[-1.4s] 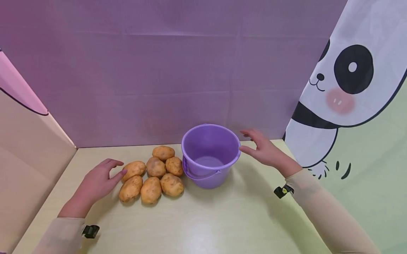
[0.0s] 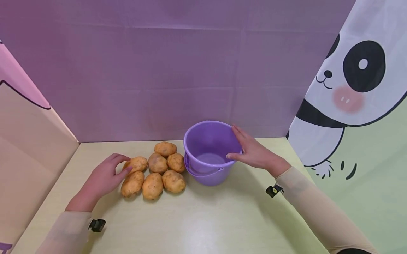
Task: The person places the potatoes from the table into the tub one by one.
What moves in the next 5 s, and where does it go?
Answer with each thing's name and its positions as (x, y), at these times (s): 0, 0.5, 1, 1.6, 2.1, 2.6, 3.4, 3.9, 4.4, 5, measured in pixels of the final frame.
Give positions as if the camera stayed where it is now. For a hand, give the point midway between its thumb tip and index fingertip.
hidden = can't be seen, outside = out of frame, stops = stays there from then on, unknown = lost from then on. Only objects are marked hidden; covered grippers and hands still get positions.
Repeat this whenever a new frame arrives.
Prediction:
oval yellow-brown potato: (136, 166) (136, 166) (136, 165) (136, 165) (133, 159) (136, 156) (149, 146) (158, 140) (168, 134) (183, 131)
left hand: (129, 163) (135, 158) (137, 160) (137, 160) (135, 155) (139, 152) (152, 143) (161, 136) (171, 131) (185, 129)

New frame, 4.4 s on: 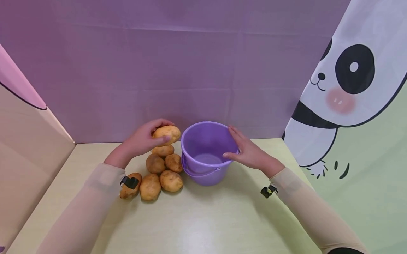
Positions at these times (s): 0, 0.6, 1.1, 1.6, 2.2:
oval yellow-brown potato: (166, 135) (180, 132) (189, 130) (197, 129) (205, 132)
left hand: (169, 132) (182, 130) (191, 129) (199, 129) (207, 132)

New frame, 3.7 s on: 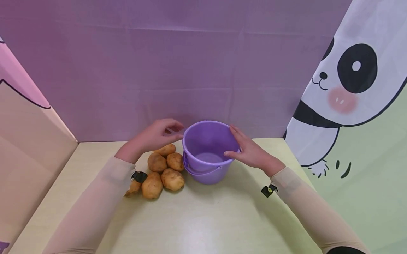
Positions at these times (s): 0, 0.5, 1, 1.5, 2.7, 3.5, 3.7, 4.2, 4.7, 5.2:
oblong yellow-brown potato: (132, 186) (132, 186) (132, 186) (132, 186) (133, 183) (132, 181) (131, 180) (132, 172) (138, 164) (145, 156)
left hand: (179, 133) (162, 144) (147, 154) (140, 162) (136, 177) (136, 178) (135, 176) (136, 168) (142, 161) (149, 154)

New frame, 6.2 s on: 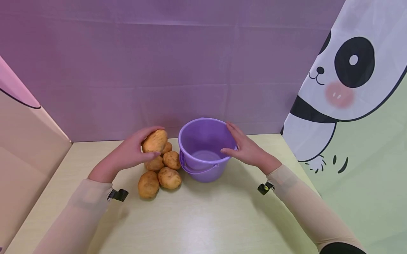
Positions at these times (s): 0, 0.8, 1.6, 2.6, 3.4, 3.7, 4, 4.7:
oblong yellow-brown potato: (155, 143) (170, 136) (187, 131) (201, 134) (207, 134) (207, 135) (212, 154) (212, 154)
left hand: (158, 141) (172, 135) (188, 131) (202, 133) (207, 133) (207, 134) (208, 135) (206, 138)

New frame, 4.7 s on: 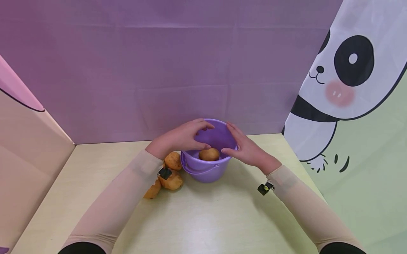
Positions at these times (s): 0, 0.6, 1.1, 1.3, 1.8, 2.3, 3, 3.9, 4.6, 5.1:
plump yellow-brown potato: (152, 188) (152, 188) (152, 188) (152, 188) (152, 188) (152, 188) (152, 188) (149, 183) (148, 182) (145, 176)
left hand: (206, 138) (191, 138) (167, 151) (163, 158) (155, 169) (149, 172) (148, 173) (152, 180) (150, 179) (147, 173)

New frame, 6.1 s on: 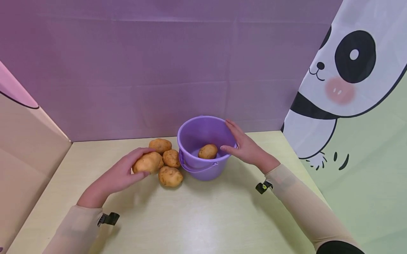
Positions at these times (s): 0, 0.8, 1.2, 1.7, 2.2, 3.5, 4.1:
plump yellow-brown potato: (148, 164) (153, 150) (160, 143) (168, 136) (176, 132) (189, 126) (192, 126)
left hand: (149, 160) (154, 147) (162, 141) (170, 134) (177, 131) (190, 126) (192, 125)

